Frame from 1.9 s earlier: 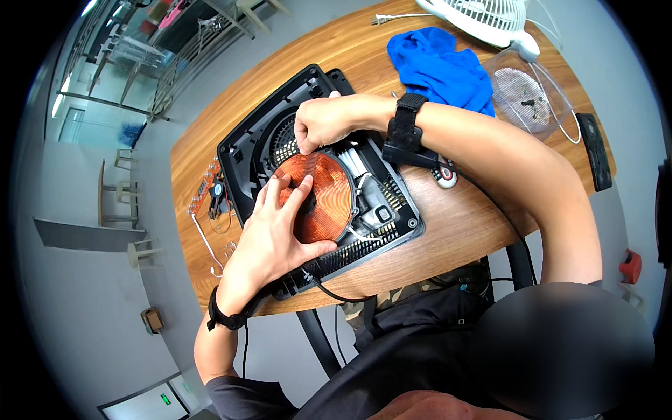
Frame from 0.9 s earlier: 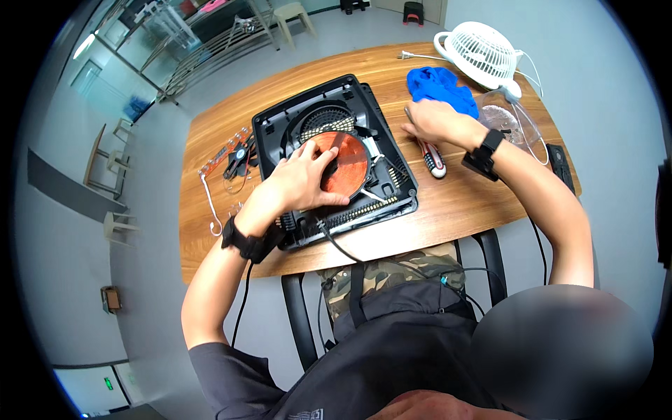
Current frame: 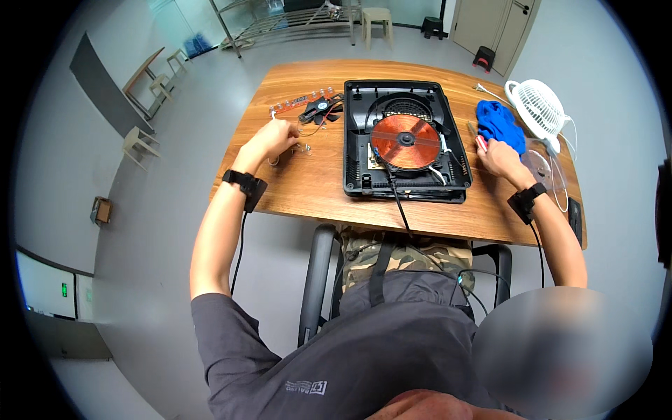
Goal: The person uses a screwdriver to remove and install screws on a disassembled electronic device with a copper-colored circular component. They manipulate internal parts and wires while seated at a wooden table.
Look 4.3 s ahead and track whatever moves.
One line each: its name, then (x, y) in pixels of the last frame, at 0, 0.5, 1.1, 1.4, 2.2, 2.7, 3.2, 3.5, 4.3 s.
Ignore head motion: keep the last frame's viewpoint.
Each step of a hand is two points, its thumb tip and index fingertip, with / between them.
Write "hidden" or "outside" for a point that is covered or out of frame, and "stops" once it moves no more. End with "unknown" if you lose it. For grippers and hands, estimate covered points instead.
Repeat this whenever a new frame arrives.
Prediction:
stars-and-stripes screwdriver: (481, 143) (450, 92) (401, 95) (404, 99) (429, 113) (450, 124) (449, 130) (449, 131) (453, 136)
small metal screw: hidden hidden hidden hidden (373, 133) (381, 133) (384, 139) (386, 140) (389, 146)
left hand: (296, 140)/(296, 136) (297, 145)/(300, 140) (307, 146)/(306, 139) (306, 147)/(307, 141) (370, 136)/(366, 130) (380, 139)/(379, 133) (382, 143)/(383, 135) (383, 144)/(383, 137) (384, 145)/(387, 140)
right hand: (480, 148)/(492, 150) (453, 98)/(467, 107) (412, 98)/(427, 98) (413, 101)/(427, 103) (433, 109)/(442, 105) (446, 122)/(453, 113) (445, 124)/(452, 116) (445, 126)/(452, 119) (444, 130)/(449, 124)

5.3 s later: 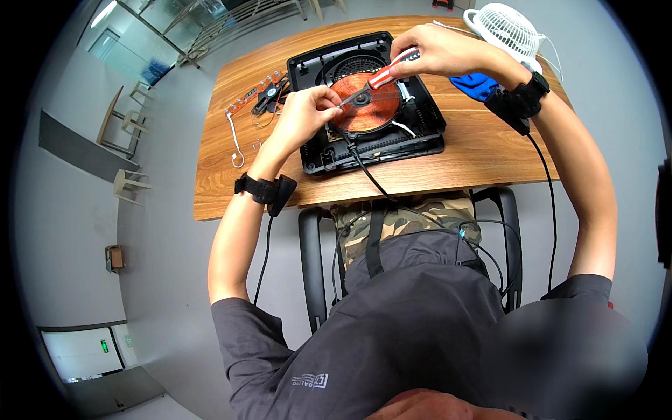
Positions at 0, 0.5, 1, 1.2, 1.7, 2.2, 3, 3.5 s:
stars-and-stripes screwdriver: (381, 78) (378, 80) (373, 73) (367, 69) (368, 70) (369, 80) (360, 87) (351, 89)
small metal screw: (340, 106) (341, 109) (344, 112) (342, 114) (347, 117) (353, 123) (351, 128) (350, 127)
left hand: (337, 112)/(336, 105) (339, 113)/(339, 103) (342, 116)/(342, 105) (344, 117)/(345, 98) (323, 136)/(336, 115) (324, 132)/(331, 115) stops
right hand: (391, 73)/(401, 66) (385, 69)/(399, 64) (379, 58)/(386, 47) (370, 48)/(386, 40) (366, 45)/(386, 40) (365, 54)/(382, 47) (357, 63)/(372, 50) (331, 68)/(358, 55)

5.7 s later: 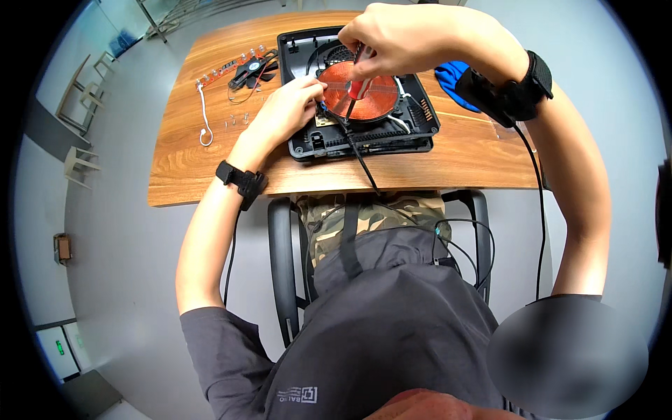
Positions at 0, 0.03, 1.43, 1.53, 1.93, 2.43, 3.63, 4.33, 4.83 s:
right hand: (373, 65)/(371, 49) (364, 68)/(374, 52) (346, 65)/(379, 56) (343, 60)/(375, 55) (364, 69)/(372, 51) (356, 70)/(367, 59) (390, 68)/(395, 59) (386, 72)/(392, 62) (367, 65)/(371, 52)

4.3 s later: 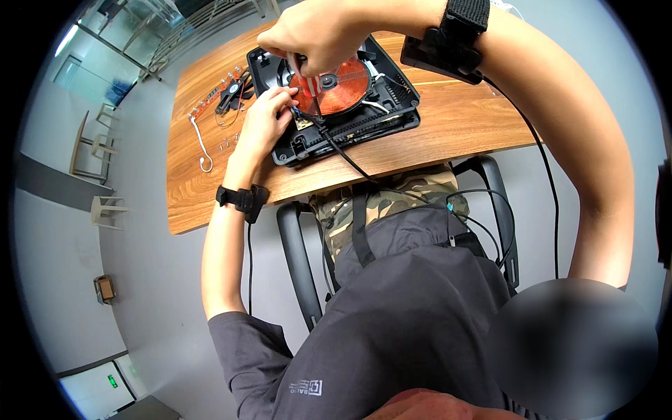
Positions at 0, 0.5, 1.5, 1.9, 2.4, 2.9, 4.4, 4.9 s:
stars-and-stripes screwdriver: (309, 84) (310, 88) (311, 84) (308, 84) (310, 85) (317, 83) (302, 74) (312, 51)
left hand: (286, 110)/(289, 104) (285, 110)/(289, 103) (288, 109)/(291, 103) (287, 110)/(289, 104) (286, 111)/(287, 105) (287, 110)/(289, 105) (229, 127)/(233, 121) (237, 136)/(238, 131)
right hand: (321, 65)/(333, 51) (304, 65)/(312, 48) (299, 70)/(320, 51) (322, 72)/(324, 47) (306, 75)/(319, 52) (305, 81)/(326, 47) (280, 66)/(300, 38) (295, 47)/(324, 14)

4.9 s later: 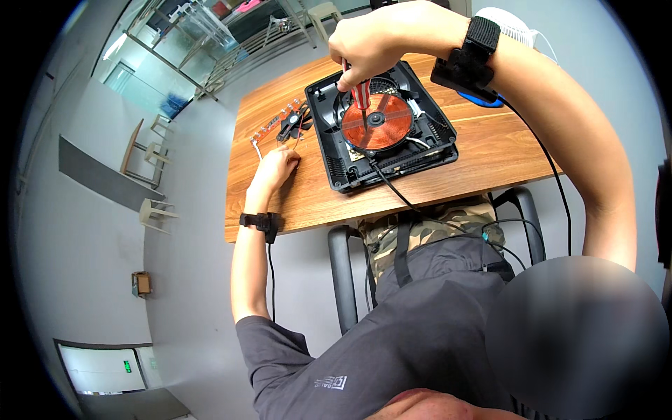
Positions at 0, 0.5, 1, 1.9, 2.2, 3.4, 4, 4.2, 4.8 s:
stars-and-stripes screwdriver: (361, 96) (354, 98) (346, 94) (347, 106) (350, 104) (358, 102) (363, 98) (365, 101) (368, 95)
left hand: (296, 163)/(296, 158) (296, 154)/(298, 150) (334, 142)/(329, 138) (355, 143)/(344, 141) (357, 142)/(347, 139) (363, 141)/(355, 137) stops
right hand: (348, 93)/(369, 62) (338, 90)/(363, 68) (339, 87)/(359, 61) (330, 102)/(351, 74) (334, 98)/(355, 70) (346, 97)/(367, 70) (352, 93)/(378, 65) stops

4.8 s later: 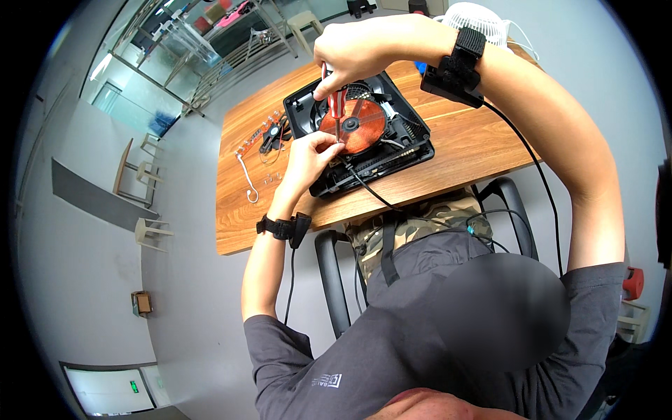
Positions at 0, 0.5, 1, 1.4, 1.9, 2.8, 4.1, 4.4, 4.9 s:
stars-and-stripes screwdriver: (336, 103) (335, 106) (332, 90) (369, 51) (368, 49) (361, 64) stops
small metal screw: (339, 142) (343, 143) (345, 133) (373, 82) (365, 71) (364, 81) stops
left hand: (341, 147)/(335, 144) (345, 147)/(339, 147) (357, 143)/(345, 123) (363, 145)/(356, 104) (370, 154)/(363, 103) stops
right hand: (319, 100)/(346, 71) (316, 96)/(346, 79) (311, 70)/(335, 60) (350, 31)/(370, 26) (353, 33)/(374, 30) (341, 54)/(360, 44) (344, 50)/(356, 46) (345, 51)/(355, 46) (344, 54)/(361, 46)

